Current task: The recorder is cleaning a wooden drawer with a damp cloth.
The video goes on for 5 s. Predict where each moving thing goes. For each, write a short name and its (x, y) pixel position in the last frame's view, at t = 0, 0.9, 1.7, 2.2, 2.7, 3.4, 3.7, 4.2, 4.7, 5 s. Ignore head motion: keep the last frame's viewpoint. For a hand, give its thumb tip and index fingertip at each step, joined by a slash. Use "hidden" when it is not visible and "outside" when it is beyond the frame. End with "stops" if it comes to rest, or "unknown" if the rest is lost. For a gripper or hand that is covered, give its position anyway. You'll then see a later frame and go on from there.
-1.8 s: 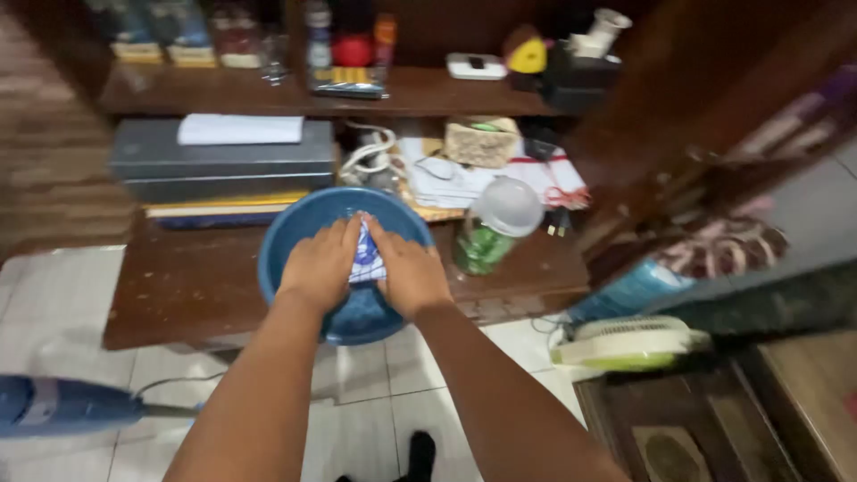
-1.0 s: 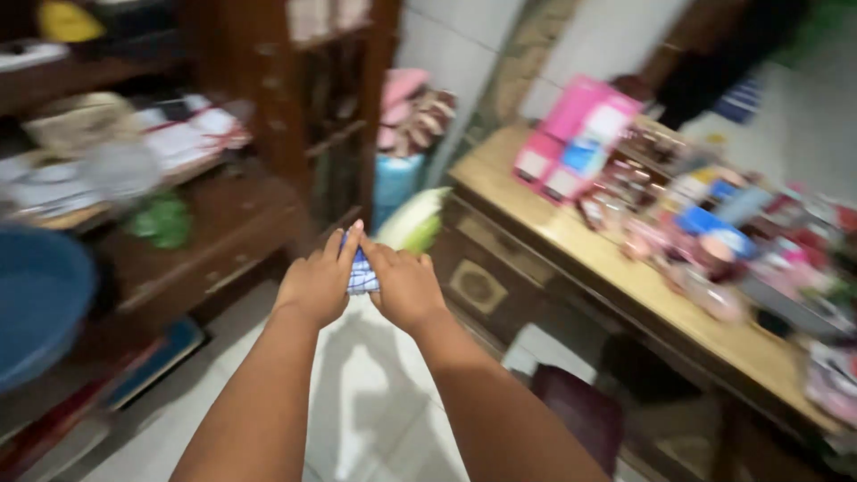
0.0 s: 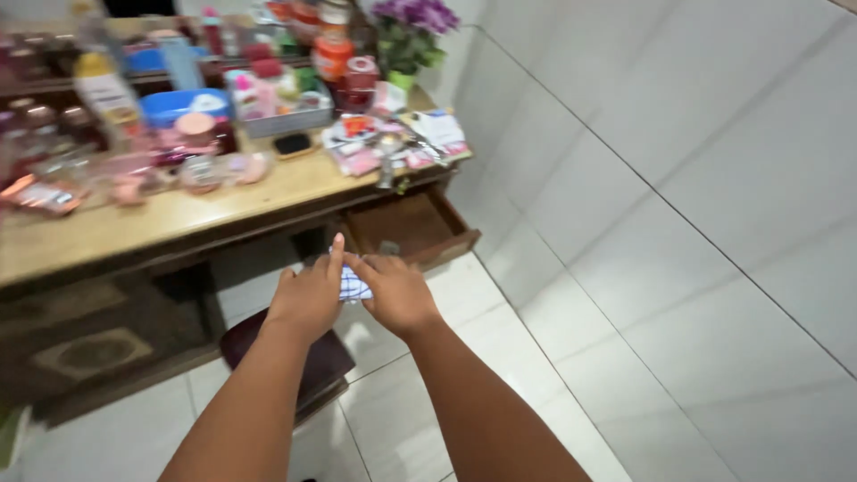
blue and white checked cloth: (352, 284) (433, 210) (441, 191) (431, 216) (421, 227) (421, 249) (432, 239) (431, 188) (431, 188) (426, 214)
olive shield-shaped patch: (388, 248) (388, 248) (388, 248) (388, 248) (390, 250) (400, 217) (404, 200) (413, 168) (389, 126) (393, 133)
left hand: (332, 294)/(334, 239) (412, 229)/(420, 207) (417, 238)/(412, 228) (408, 254)/(403, 242) (395, 252)/(392, 253) (415, 225)/(417, 220) (429, 202)/(429, 198) (408, 167)/(410, 159) (397, 163)/(394, 140) (435, 255)/(419, 234)
right hand: (367, 295)/(345, 254) (425, 226)/(428, 187) (447, 214)/(451, 189) (431, 245)/(422, 221) (425, 250)/(419, 232) (421, 256)/(419, 262) (431, 250)/(433, 254) (414, 166)/(412, 148) (402, 136)/(405, 128) (428, 235)/(424, 226)

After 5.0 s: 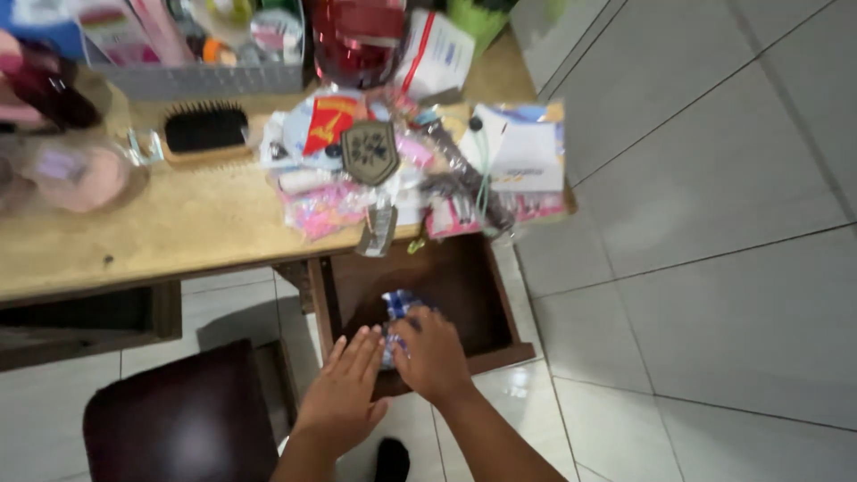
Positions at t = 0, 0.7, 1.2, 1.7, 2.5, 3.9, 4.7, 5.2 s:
blue and white checked cloth: (398, 319) (428, 303) (380, 341) (422, 351) (448, 333) (384, 342) (430, 284) (419, 306)
left hand: (387, 399)/(379, 339) (394, 399)/(357, 319) (383, 392)/(358, 319) (378, 393)/(356, 321) (363, 394)/(329, 325) (389, 387)/(360, 297) (392, 325)/(372, 293) (422, 397)/(385, 314)
right hand: (393, 348)/(394, 326) (437, 304)/(437, 296) (366, 367)/(370, 360) (417, 397)/(423, 376) (431, 366)/(433, 336) (402, 321)/(393, 315) (426, 322)/(423, 296) (410, 350)/(408, 309)

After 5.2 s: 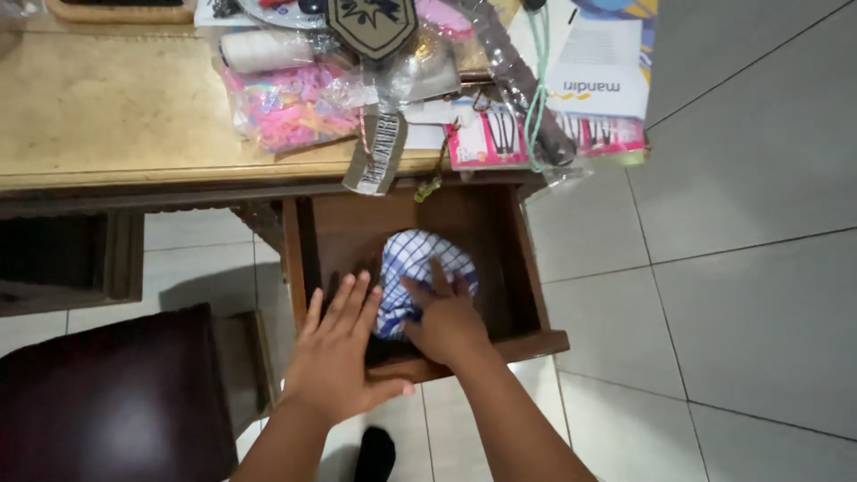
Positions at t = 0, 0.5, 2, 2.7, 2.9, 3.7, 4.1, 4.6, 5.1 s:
blue and white checked cloth: (420, 277) (419, 257) (362, 208) (348, 227) (336, 217) (401, 187) (338, 214) (347, 212) (349, 198)
left hand: (415, 391)/(377, 283) (409, 375)/(371, 270) (399, 317)/(327, 216) (400, 315)/(324, 220) (402, 320)/(319, 228) (402, 321)/(318, 222) (389, 312)/(313, 220) (391, 310)/(315, 218) (334, 238)/(306, 187)
right hand: (404, 329)/(406, 279) (397, 298)/(405, 255) (358, 230)/(357, 190) (369, 256)/(362, 215) (351, 269)/(322, 226) (403, 205)/(411, 185) (346, 280)/(328, 227) (340, 248)/(308, 203) (333, 230)/(315, 188)

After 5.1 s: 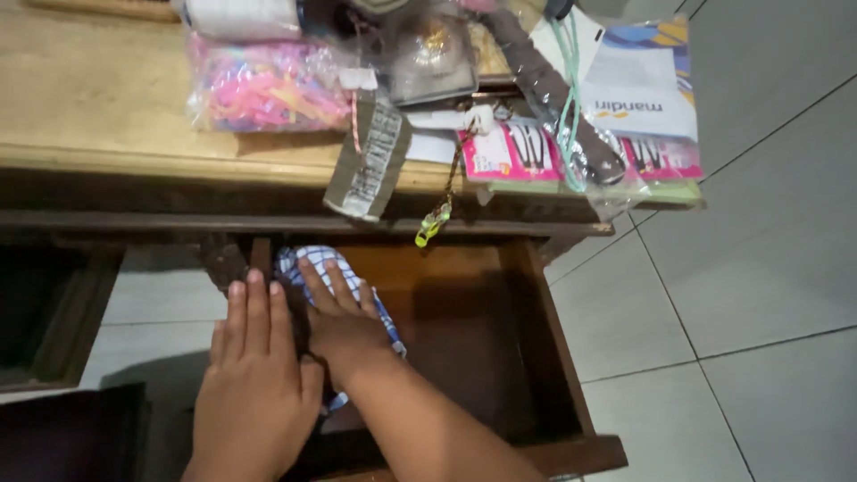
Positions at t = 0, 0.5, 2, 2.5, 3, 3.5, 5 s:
blue and white checked cloth: (335, 301) (335, 291) (392, 418) (349, 424) outside (381, 439) (418, 368)
left hand: (304, 358)/(271, 283) (309, 351)/(269, 289) (314, 374)/(246, 304) (292, 384)/(254, 326) outside/(266, 432) outside/(262, 466) (244, 380)/(242, 377)
right hand: (308, 346)/(290, 289) (310, 265)/(333, 230) (396, 444)/(419, 420) (355, 403)/(346, 410) (477, 425)/(424, 445) (413, 363)/(347, 370) (446, 327)/(402, 322)

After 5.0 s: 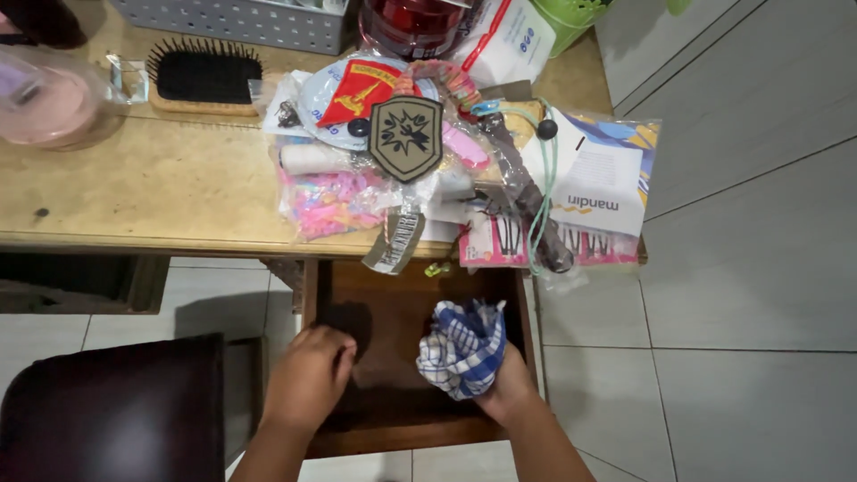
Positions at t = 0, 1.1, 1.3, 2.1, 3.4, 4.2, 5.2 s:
blue and white checked cloth: (462, 348) (400, 360) (389, 360) (283, 467) hidden hidden hidden
left hand: (350, 351)/(348, 348) (363, 386)/(367, 378) (354, 401)/(361, 374) outside unknown
right hand: (483, 322)/(451, 314) (410, 385)/(394, 363) (401, 388)/(386, 362) outside/(280, 465) unknown

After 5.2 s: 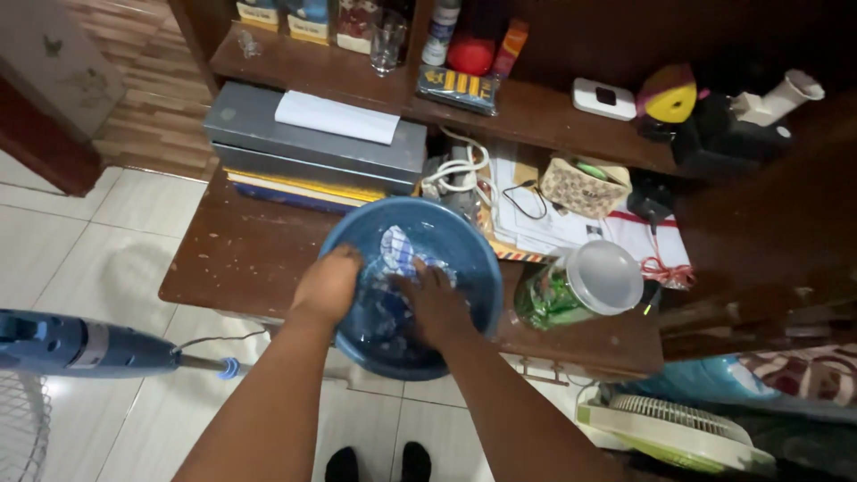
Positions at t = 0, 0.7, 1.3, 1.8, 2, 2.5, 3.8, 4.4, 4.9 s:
blue and white checked cloth: (406, 265) (419, 274) (405, 278) (374, 275) (369, 290) (375, 293) (392, 283) (385, 272) (384, 281)
left hand: (351, 270)/(362, 266) (355, 275)/(372, 261) (388, 288)/(392, 281) (373, 232)/(393, 259) (378, 252)/(389, 267) (401, 260)/(398, 285) (383, 291)/(381, 286) (379, 285)/(380, 280) (373, 298)/(372, 272)
right hand: (410, 329)/(392, 278) (400, 258)/(412, 254) (400, 306)/(388, 270) (376, 293)/(373, 253) (370, 306)/(371, 257) (388, 312)/(387, 227) (388, 307)/(386, 275) (388, 286)/(392, 272) (377, 305)/(379, 257)

